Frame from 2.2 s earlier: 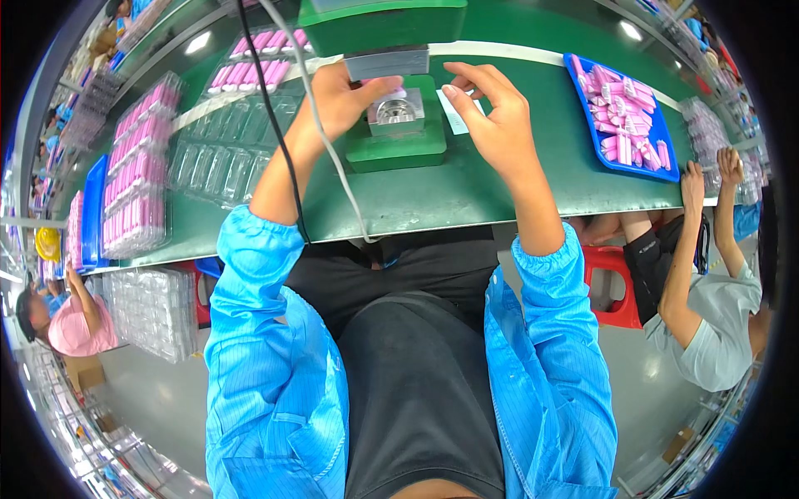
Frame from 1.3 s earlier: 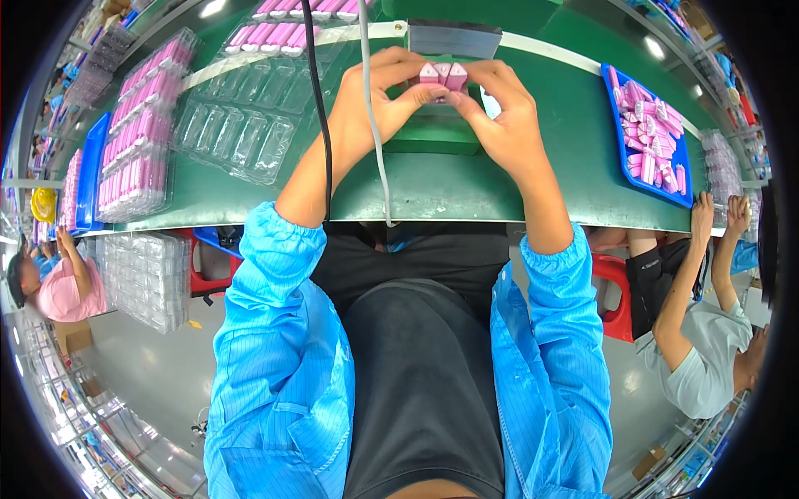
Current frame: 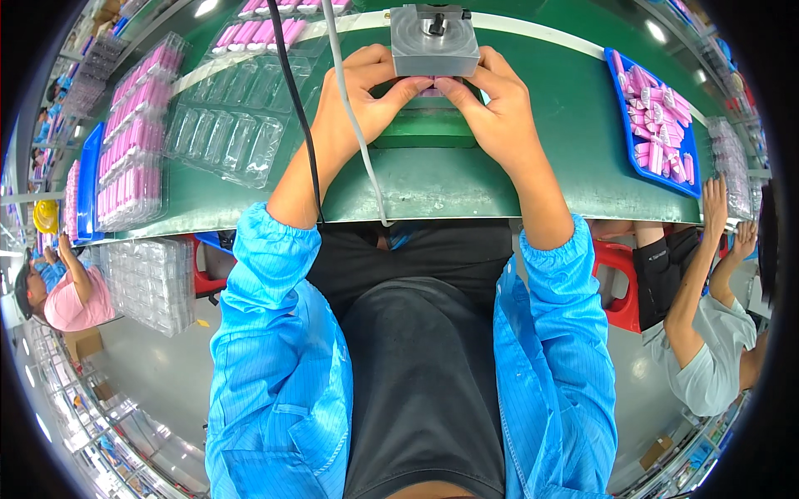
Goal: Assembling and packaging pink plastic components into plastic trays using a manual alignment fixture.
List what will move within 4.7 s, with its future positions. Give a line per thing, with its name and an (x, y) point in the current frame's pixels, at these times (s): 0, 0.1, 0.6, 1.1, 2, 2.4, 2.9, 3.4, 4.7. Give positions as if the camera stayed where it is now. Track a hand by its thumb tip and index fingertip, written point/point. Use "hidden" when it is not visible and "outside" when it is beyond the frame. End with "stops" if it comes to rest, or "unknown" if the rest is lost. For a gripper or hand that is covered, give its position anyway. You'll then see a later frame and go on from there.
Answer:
bunch of pink plastic components: (432, 85) (433, 65) (433, 66) (411, 66) (675, 99) (672, 98) hidden hidden hidden
left hand: (426, 85)/(420, 69) (424, 82)/(420, 68) (423, 84)/(417, 68) (409, 82)/(403, 72) (382, 65)/(382, 54) (377, 68)/(377, 58) (369, 64)/(369, 56) (367, 66)/(368, 59) (359, 65)/(360, 58)
right hand: (440, 86)/(442, 67) (441, 85)/(442, 65) (441, 86)/(443, 68) (432, 83)/(435, 65) (687, 107)/(686, 107) (681, 117)/(696, 124) (610, 73)/(625, 58) (599, 65)/(598, 63) (612, 52)/(620, 51)

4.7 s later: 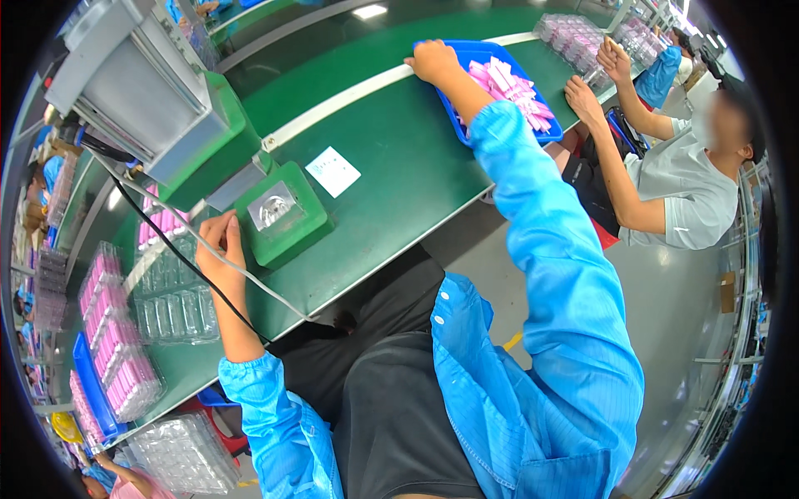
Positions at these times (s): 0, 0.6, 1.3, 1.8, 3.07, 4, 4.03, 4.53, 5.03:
blue plastic tray: (492, 91) (464, 81) stops
bunch of pink plastic components: hidden hidden hidden (187, 211) (181, 213) (270, 190) stops
left hand: (233, 221)/(232, 214) (228, 226)/(227, 221) (162, 212)/(156, 207) (182, 212)/(169, 207) (173, 205)/(169, 207) (262, 203)/(255, 188) (263, 205)/(256, 190) (268, 207)/(259, 194) (273, 209)/(263, 195)
right hand: (410, 61)/(417, 53) (436, 116)/(431, 110) (411, 469)/(370, 477) outside (356, 234)/(340, 230) (282, 197)/(268, 182) (283, 198)/(271, 184) (286, 198)/(282, 188) (285, 199)/(278, 185)

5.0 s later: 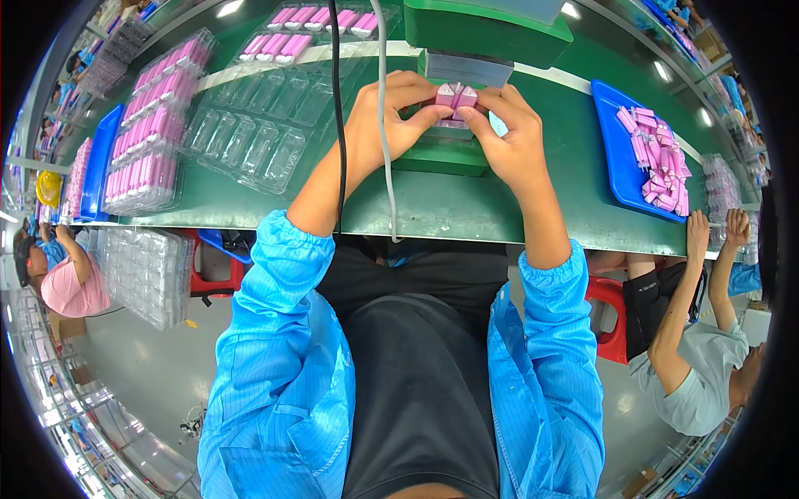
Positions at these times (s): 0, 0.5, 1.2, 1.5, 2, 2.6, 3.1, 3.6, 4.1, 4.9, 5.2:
bunch of pink plastic components: (456, 99) (455, 100) (435, 101) (598, 101) (631, 137) stops
bunch of pink plastic components: (295, 47) (295, 47) (302, 44) (304, 44) (307, 43) (395, 87) (462, 97) (457, 100) (455, 100) (455, 104) (475, 100)
left hand: (445, 113)/(443, 92) (444, 115)/(441, 99) (434, 114)/(430, 95) (357, 50)/(349, 32) (307, 46)/(298, 31) (393, 76)/(393, 67) (445, 112)/(445, 90) (439, 114)/(432, 101) (430, 116)/(432, 101) (428, 117)/(431, 103) (438, 99)/(434, 90)
right hand: (464, 113)/(467, 96) (461, 116)/(468, 104) (454, 113)/(460, 96) (599, 105)/(604, 104) (569, 138)/(577, 123) (495, 115)/(502, 91) (464, 105)/(464, 86) (460, 116)/(463, 99) (455, 117)/(456, 104) (450, 119)/(451, 104) (468, 107)/(471, 91)

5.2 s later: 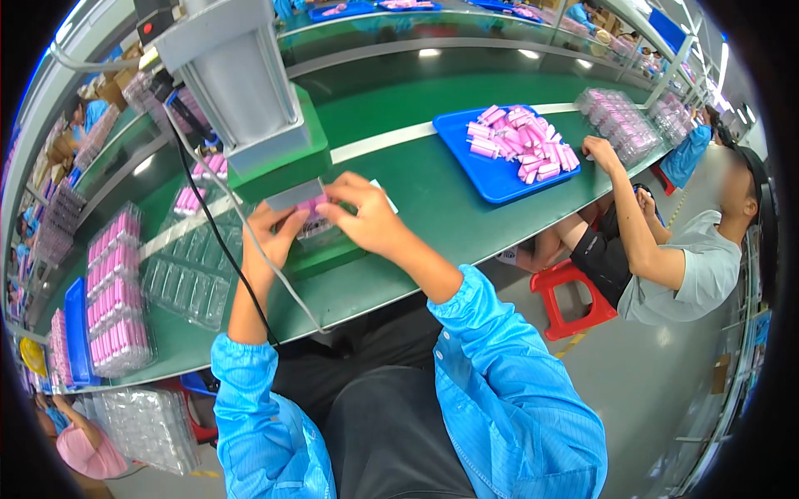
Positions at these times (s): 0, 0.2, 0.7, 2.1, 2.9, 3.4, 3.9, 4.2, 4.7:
bunch of pink plastic components: (313, 208) (366, 158) hidden hidden hidden hidden hidden hidden hidden
bunch of pink plastic components: (196, 200) (196, 200) (192, 199) (303, 211) (307, 212) (314, 223) (310, 207) (432, 141) (466, 144)
bunch of pink plastic components: (184, 201) (184, 201) (184, 201) (184, 201) (184, 201) (184, 201) (184, 201) (171, 212) (162, 222)
left hand: (301, 216)/(298, 209) (247, 195)/(243, 190) (194, 200)/(185, 189) (320, 215)/(313, 201) (309, 225)/(300, 215) (310, 227)/(306, 214) (309, 223)/(304, 211) (196, 198)/(190, 187) (159, 218)/(154, 216)
right hand: (323, 210)/(321, 197) (384, 160)/(386, 151) (479, 192)/(474, 186) (348, 223)/(341, 201) (323, 221)/(322, 207) (325, 220)/(324, 207) (322, 215)/(321, 200) (430, 150)/(436, 139) (400, 212)/(398, 197)

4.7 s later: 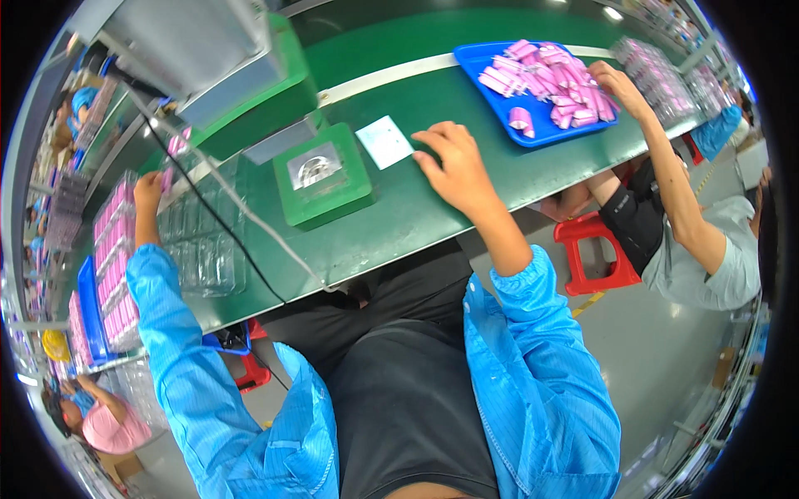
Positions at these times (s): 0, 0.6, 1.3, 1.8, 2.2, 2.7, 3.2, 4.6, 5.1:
bunch of pink plastic components: (166, 180) (169, 169) (249, 182) (277, 174) (282, 173) (287, 175) (289, 188) hidden hidden
bunch of pink plastic components: (208, 144) (208, 144) (208, 144) (208, 144) (208, 144) (208, 144) (208, 144) (219, 121) (289, 161)
left hand: (163, 177)/(158, 175) (179, 171)/(170, 163) (289, 158)/(282, 151) (316, 165)/(311, 149) (316, 172)/(314, 159) (319, 171)/(315, 157) (317, 171)/(314, 157) (236, 121)/(231, 117) (304, 151)/(300, 142)
right hand: (421, 153)/(419, 136) (437, 150)/(434, 138) (361, 162)/(355, 143) (330, 157)/(326, 139) (330, 164)/(325, 147) (333, 164)/(334, 151) (334, 164)/(336, 150) (444, 130)/(447, 107) (374, 153)/(369, 130)

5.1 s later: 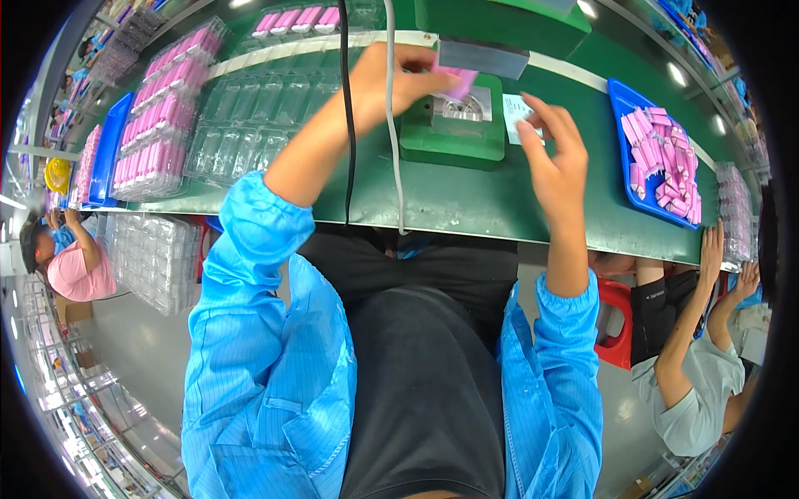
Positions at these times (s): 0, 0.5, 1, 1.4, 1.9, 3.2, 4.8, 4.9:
bunch of pink plastic components: (453, 81) (472, 95) (469, 90) (468, 90) (480, 111) (473, 110) hidden hidden
left hand: (455, 81)/(448, 71) (460, 109)/(457, 87) (457, 105)/(453, 89) (453, 105)/(448, 91) (460, 107)/(452, 93) (454, 106)/(449, 89) (319, 16)/(320, 10) (297, 17)/(300, 11)
right hand: (521, 126)/(527, 102) (485, 107)/(488, 85) (477, 108)/(484, 88) (472, 108)/(479, 93) (507, 224)/(504, 195) (472, 117)/(478, 89) (535, 151)/(549, 135) (530, 146)/(542, 128)

